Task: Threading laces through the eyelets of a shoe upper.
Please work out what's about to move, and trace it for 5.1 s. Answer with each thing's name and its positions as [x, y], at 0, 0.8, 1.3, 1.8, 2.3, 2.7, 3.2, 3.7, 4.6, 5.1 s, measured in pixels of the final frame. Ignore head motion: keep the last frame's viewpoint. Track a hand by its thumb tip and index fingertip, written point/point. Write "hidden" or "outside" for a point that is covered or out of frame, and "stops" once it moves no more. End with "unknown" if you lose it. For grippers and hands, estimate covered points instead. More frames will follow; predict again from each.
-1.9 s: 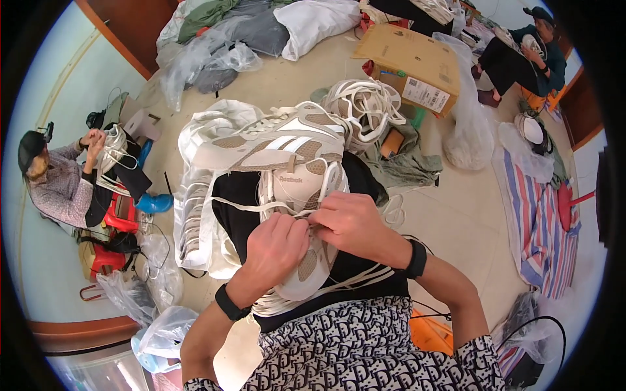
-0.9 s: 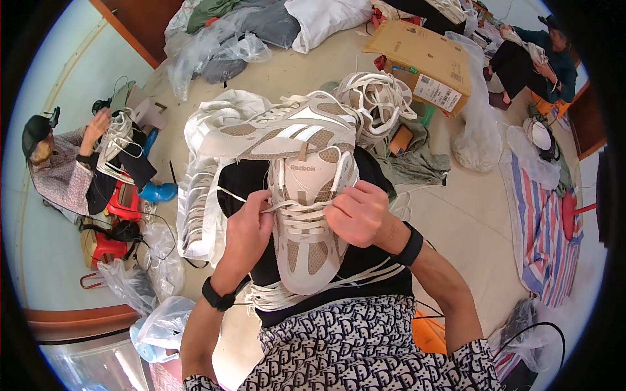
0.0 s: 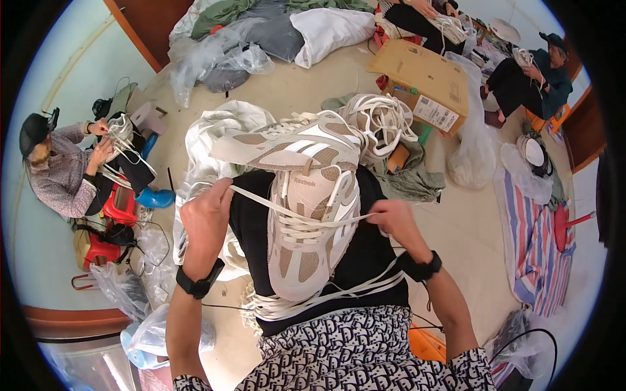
beige and white sneaker upper: [307, 230] [307, 230] [307, 230] [307, 230] [307, 230] [307, 230] [306, 238] [309, 235] [312, 236] [382, 217]
flat cream shoelace: [303, 223] [315, 225] [304, 222] [305, 224] [309, 235] [313, 231] [323, 230] [315, 233] [313, 209] [333, 199]
left hand: [229, 189]/[228, 186] [252, 191]/[258, 182] [97, 179]/[103, 173] [71, 216]/[73, 212] [110, 168]/[113, 164] [113, 180]/[117, 176] [279, 215]/[281, 208] [279, 230]/[284, 220] [299, 198]/[299, 192] [370, 213]/[378, 207]
right hand: [373, 220]/[372, 216] [573, 168]/[590, 126] [573, 139]/[570, 136] [576, 163]/[577, 169] [376, 257]/[368, 233] [419, 219]/[411, 210] [557, 200]/[553, 187] [452, 220]/[443, 205] [329, 221]/[324, 204] [382, 208]/[388, 198]

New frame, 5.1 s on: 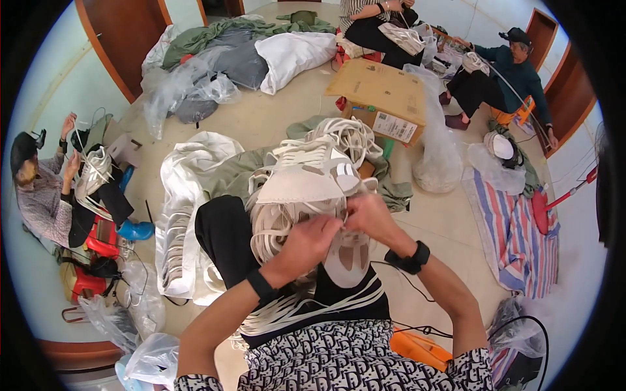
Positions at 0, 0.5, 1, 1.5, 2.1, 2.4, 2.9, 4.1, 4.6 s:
beige and white sneaker upper: [342, 230] [318, 213] [312, 212] [306, 215] [298, 216] [302, 217] [298, 217] stops
flat cream shoelace: [296, 218] [311, 210] [309, 213] [302, 216] [346, 221] [349, 222] [288, 228] [289, 234] [283, 235]
left hand: [331, 227]/[337, 221] [297, 206]/[297, 201] [298, 212]/[298, 206] [291, 219]/[291, 213] [282, 231]/[283, 225] [279, 229]/[285, 217] [278, 224]/[285, 210] [281, 226]/[298, 201] [274, 224]/[276, 214]
right hand: [344, 222]/[349, 212] [318, 209]/[322, 206] [314, 225]/[314, 211] [305, 233]/[304, 216] [289, 239]/[293, 226] [293, 239]/[291, 225] [286, 244]/[283, 224] [290, 245]/[285, 229] [292, 244]/[287, 227]

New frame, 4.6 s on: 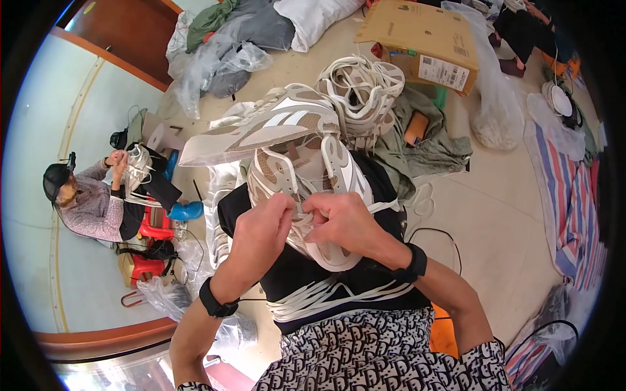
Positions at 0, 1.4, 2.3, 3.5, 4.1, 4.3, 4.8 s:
beige and white sneaker upper: [317, 203] [310, 207] [295, 208] [307, 204] [249, 170] [254, 125] [271, 107]
flat cream shoelace: [301, 225] [298, 207] [296, 210] [310, 215] [265, 110] stops
left hand: [289, 213]/[289, 203] [266, 216]/[273, 204] [258, 228]/[263, 219] [282, 253]/[269, 229] [208, 189]/[212, 180] [217, 134]/[223, 131] [236, 92]/[243, 99]
right hand: [312, 234]/[308, 214] [325, 179]/[316, 167] [325, 237]/[331, 228] [323, 218]/[328, 214] [265, 177]/[257, 157] [318, 155]/[309, 133] [326, 144]/[314, 122]

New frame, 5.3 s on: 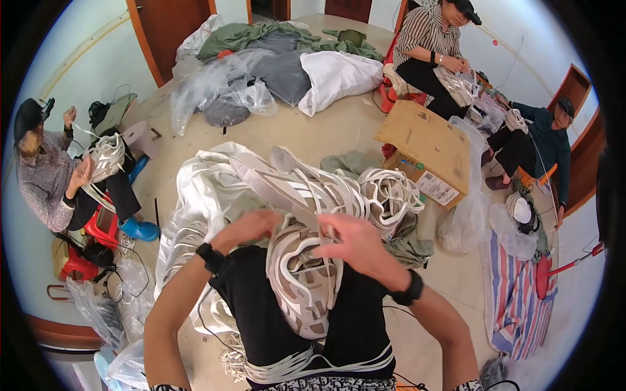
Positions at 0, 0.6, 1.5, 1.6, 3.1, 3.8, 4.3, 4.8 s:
beige and white sneaker upper: [284, 191] [265, 205] [345, 212] stops
bundle of beige sneaker uppers: [328, 225] [321, 229] [319, 236] [323, 234] [325, 226] [362, 213] [340, 238] [378, 222]
beige and white sneaker upper: [305, 283] [305, 283] [311, 283] [311, 282] [334, 258] [450, 195] [382, 258] [325, 265]
left hand: [278, 217]/[275, 223] [219, 182]/[226, 186] [281, 280]/[272, 252] [290, 276]/[275, 247] [283, 232]/[284, 217] [337, 239]/[331, 226] [286, 247]/[280, 239] [297, 246]/[293, 218]
right hand: [328, 250]/[326, 227] [325, 223]/[324, 205] [364, 222]/[352, 209] [361, 257]/[351, 239] [335, 259]/[330, 230] [469, 164]/[442, 142] [387, 282]/[379, 256] [310, 310]/[314, 296]

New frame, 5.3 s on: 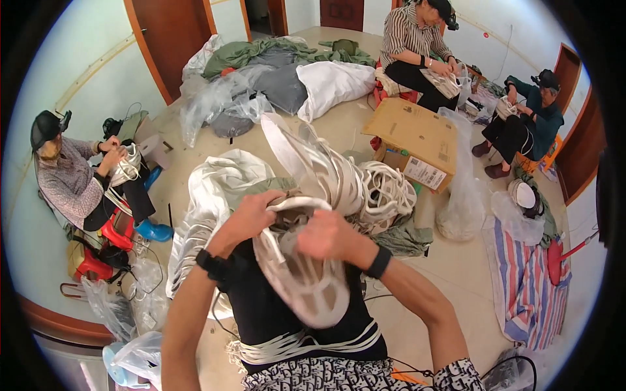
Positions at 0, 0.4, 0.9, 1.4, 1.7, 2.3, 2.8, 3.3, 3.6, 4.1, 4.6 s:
beige and white sneaker upper: [295, 158] [295, 158] [312, 165] [338, 161] stops
bundle of beige sneaker uppers: [352, 191] [352, 191] [364, 194] [370, 199] stops
beige and white sneaker upper: [305, 262] [298, 266] [314, 263] [311, 250] [321, 261] [319, 264] [321, 261] [326, 254] [334, 253] [329, 242] [304, 250]
left hand: [273, 215]/[285, 195] [276, 220]/[290, 204] [278, 223]/[300, 207] [289, 205]/[307, 191] [308, 218]/[308, 202] [301, 215]/[314, 210] [313, 209]/[316, 203] [337, 263]/[345, 240] [333, 269]/[341, 255] [322, 284]/[336, 267] [316, 291]/[323, 284]
right hand: [305, 248]/[315, 247] [293, 277]/[296, 273] [351, 203]/[347, 180] [338, 211]/[333, 203] [334, 230]/[338, 230] [359, 233]/[360, 221] [349, 235]/[350, 219] [350, 255]/[351, 240] [396, 288]/[395, 279] [371, 325]/[367, 321] [390, 272]/[392, 275]

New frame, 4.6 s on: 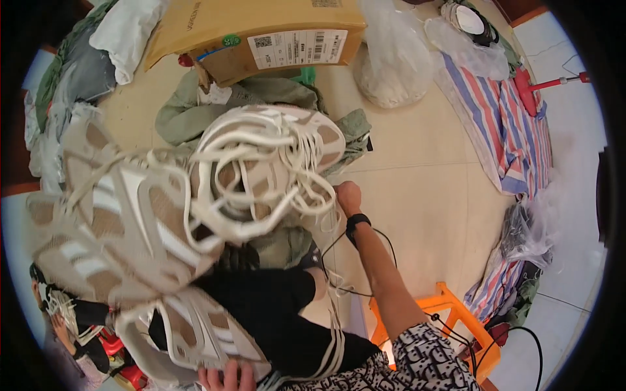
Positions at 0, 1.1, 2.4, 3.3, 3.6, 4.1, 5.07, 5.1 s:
beige and white sneaker upper: [196, 337] [191, 331] [185, 326] [189, 311] [193, 323] [183, 320] stops
flat cream shoelace: [328, 213] [337, 195] [310, 209] [428, 176] [595, 166] outside outside outside
left hand: [247, 374]/[246, 364] outside/[252, 388] [250, 369]/[253, 359] [250, 358]/[255, 356] [256, 363]/[260, 363] outside outside outside
right hand: [333, 192]/[338, 192] [357, 181]/[366, 177] [309, 215]/[307, 208] [442, 158]/[441, 163] unknown

